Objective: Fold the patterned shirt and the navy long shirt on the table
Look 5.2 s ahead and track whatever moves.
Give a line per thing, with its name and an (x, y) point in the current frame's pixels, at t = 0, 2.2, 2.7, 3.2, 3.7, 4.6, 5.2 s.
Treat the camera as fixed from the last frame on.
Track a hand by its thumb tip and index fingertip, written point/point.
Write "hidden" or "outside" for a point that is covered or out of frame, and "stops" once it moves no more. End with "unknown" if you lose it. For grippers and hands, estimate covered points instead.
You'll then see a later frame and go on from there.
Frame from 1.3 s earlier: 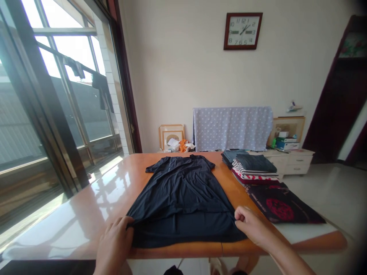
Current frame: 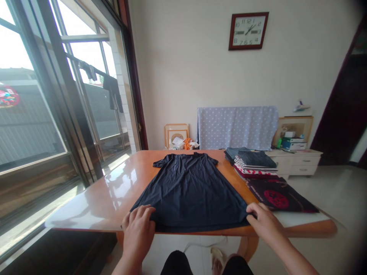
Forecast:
left hand: (149, 221)/(155, 211) (130, 202)/(130, 208) (125, 202)/(125, 209) (131, 202)/(126, 209) (164, 229)/(167, 223) (159, 207)/(157, 211) unknown
right hand: (252, 217)/(248, 214) (247, 211)/(252, 218) (245, 208)/(250, 213) (237, 210)/(238, 214) (214, 226)/(212, 228) (206, 202)/(204, 203) (193, 167)/(191, 169)

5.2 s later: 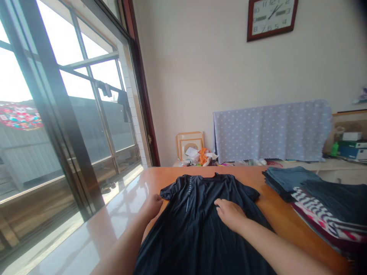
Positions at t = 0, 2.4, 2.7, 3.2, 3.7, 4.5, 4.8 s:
navy short-sleeved long shirt: (204, 223) (207, 229) stops

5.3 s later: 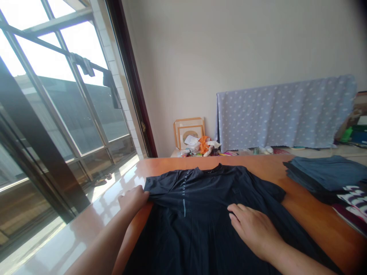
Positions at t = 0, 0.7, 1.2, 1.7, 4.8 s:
navy short-sleeved long shirt: (210, 229) (210, 225) (212, 228) (210, 241) outside
left hand: (145, 191)/(143, 194) (182, 176)/(177, 173) (178, 180)/(174, 178) (152, 208)/(155, 208) unknown

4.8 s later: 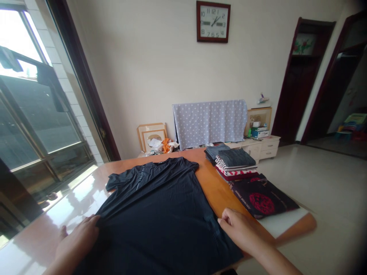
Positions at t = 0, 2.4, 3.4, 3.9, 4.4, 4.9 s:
navy short-sleeved long shirt: (162, 205) (155, 187) (156, 188) (156, 188) (156, 191) (157, 191)
right hand: (224, 221)/(228, 225) (180, 166)/(180, 169) (181, 156)/(182, 159) (178, 163)/(177, 161) (196, 152)/(201, 147) (194, 162)/(197, 158)

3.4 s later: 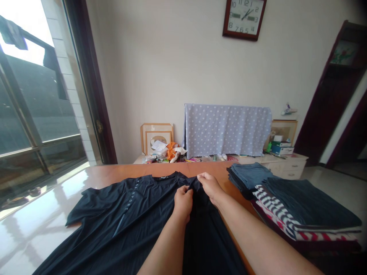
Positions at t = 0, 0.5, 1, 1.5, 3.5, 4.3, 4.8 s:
navy short-sleeved long shirt: (150, 235) (150, 235) (150, 238) (152, 234) (152, 235) (154, 236) (152, 243)
left hand: (194, 189)/(191, 189) (185, 182)/(190, 184) (180, 180)/(186, 182) (203, 197)/(203, 195) (205, 203)/(199, 199) (194, 201)/(192, 194) (177, 194)/(177, 191)
right hand: (199, 176)/(198, 180) (193, 188)/(192, 184) (222, 171)/(227, 164) (215, 186)/(218, 179) (215, 185)/(219, 183) (203, 192)/(200, 189) (203, 192)/(200, 190)

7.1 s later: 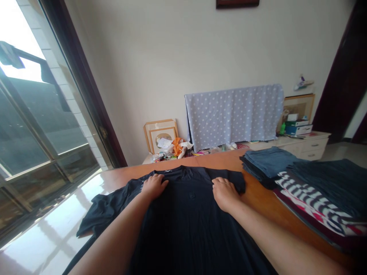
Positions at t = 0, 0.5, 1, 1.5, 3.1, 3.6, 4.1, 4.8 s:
navy short-sleeved long shirt: (175, 228) (176, 230) (179, 254) outside outside (174, 260) (173, 262) outside
left hand: (167, 181)/(164, 178) (179, 199)/(178, 197) (171, 235)/(171, 221) unknown
right hand: (215, 185)/(212, 183) (217, 183)/(213, 179) (232, 184)/(226, 181) outside unknown

